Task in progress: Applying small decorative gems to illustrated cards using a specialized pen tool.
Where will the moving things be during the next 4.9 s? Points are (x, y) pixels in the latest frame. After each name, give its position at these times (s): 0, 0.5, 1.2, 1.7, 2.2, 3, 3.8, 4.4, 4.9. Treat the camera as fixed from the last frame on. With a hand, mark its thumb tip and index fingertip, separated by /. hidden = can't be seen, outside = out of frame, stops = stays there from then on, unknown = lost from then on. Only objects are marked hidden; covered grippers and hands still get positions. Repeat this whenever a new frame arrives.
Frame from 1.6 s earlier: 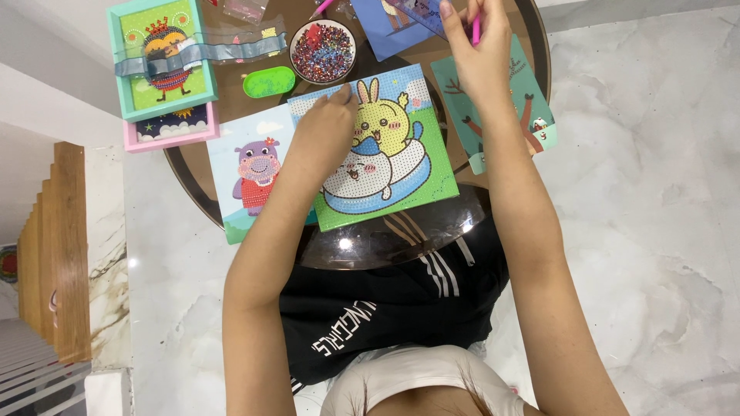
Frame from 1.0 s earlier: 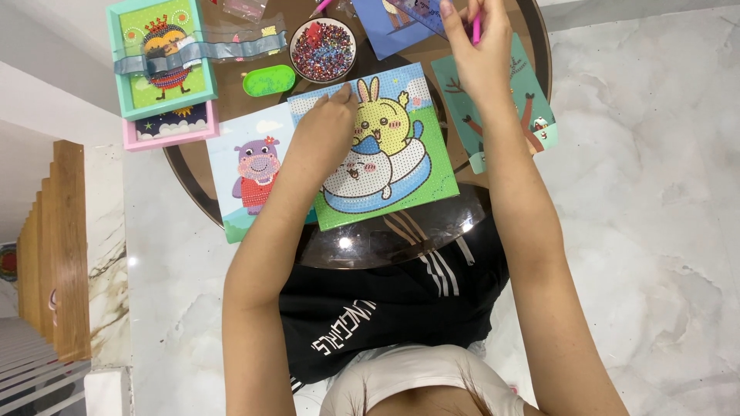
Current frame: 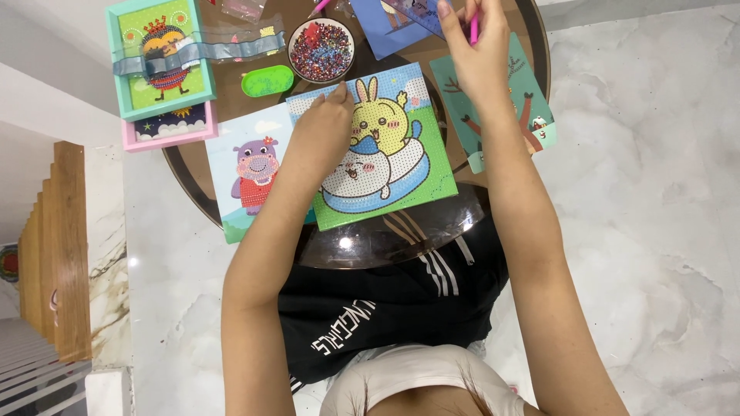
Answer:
pink gem applicator pen: (474, 24) (474, 25) (474, 25) (474, 25) (474, 25) (472, 25) (467, 26) (467, 27) (452, 32)
translucent blue ruler: (419, 12) (419, 12) (418, 11) (418, 12) (419, 13) (416, 13) (412, 14) (408, 14) (321, 43)
left hand: (344, 119)/(346, 97) (340, 121)/(346, 96) (344, 118)/(346, 95) (345, 117)/(346, 93) (346, 118)/(347, 94) (348, 120)/(348, 98) (349, 123)/(352, 98) (348, 121)/(356, 86) (343, 73)/(358, 46)
right hand: (443, 6)/(458, 19) (443, 6)/(458, 20) (444, 8)/(459, 20) (443, 8)/(460, 20) (443, 7)/(458, 18) (442, 8)/(459, 21) (438, 10)/(454, 28) (436, 14)/(453, 30) (409, 42)/(441, 44)

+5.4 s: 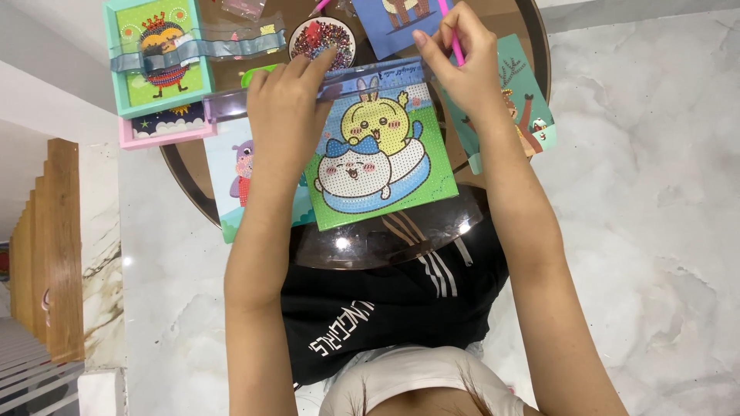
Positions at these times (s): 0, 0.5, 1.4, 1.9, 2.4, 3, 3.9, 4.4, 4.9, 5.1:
pink gem applicator pen: (452, 32) (447, 29) (438, 38) (452, 16) (387, 67) (290, 139) (286, 156) stops
translucent blue ruler: (328, 86) (333, 99) (352, 105) (359, 109) stops
left hand: (326, 92)/(327, 49) (332, 122)/(326, 82) (339, 127)/(339, 96) (287, 53)/(286, 24) (261, 201)/(254, 186) (263, 200)/(265, 193) stops
right hand: (417, 37)/(445, 47) (410, 43)/(437, 46) (410, 74)/(432, 56) (424, 33)/(435, 23) (374, 69)/(360, 73) (282, 145)/(283, 148) (283, 162)/(279, 161) stops

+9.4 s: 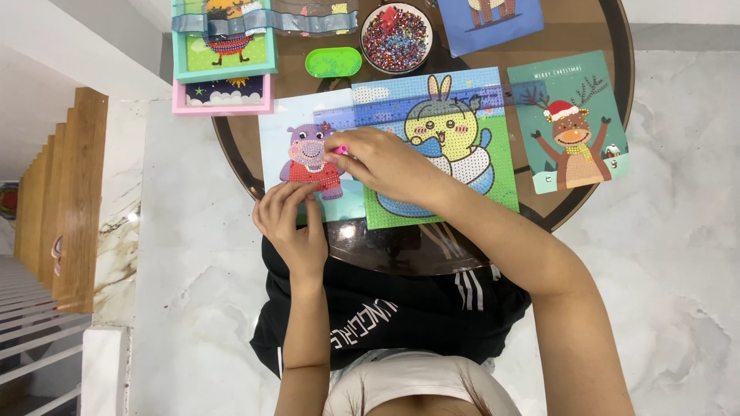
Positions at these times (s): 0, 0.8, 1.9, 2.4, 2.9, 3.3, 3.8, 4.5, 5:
pink gem applicator pen: (339, 150) (355, 125) (355, 126) (357, 123) (353, 127) (345, 140) (344, 142) (349, 136) (350, 137)
right hand: (336, 155)/(328, 153) (349, 130)/(345, 134) (347, 133)/(343, 136) (352, 128)/(348, 135) (347, 131)/(342, 136) (339, 145)/(331, 145) (337, 148)/(327, 145) (342, 140)/(333, 140) (343, 141)/(335, 140)

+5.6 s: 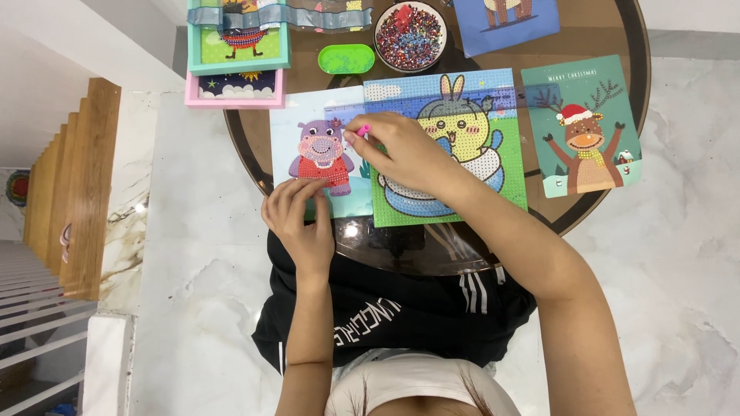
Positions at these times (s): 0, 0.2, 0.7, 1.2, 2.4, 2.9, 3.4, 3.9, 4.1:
pink gem applicator pen: (361, 132) (360, 133) (360, 133) (364, 126) (366, 130) (360, 141) stops
left hand: (319, 186)/(325, 180) (319, 187)/(326, 180) (319, 187)/(324, 181) (319, 186)/(325, 180) (315, 161)/(313, 133) (318, 166)/(314, 138) stops

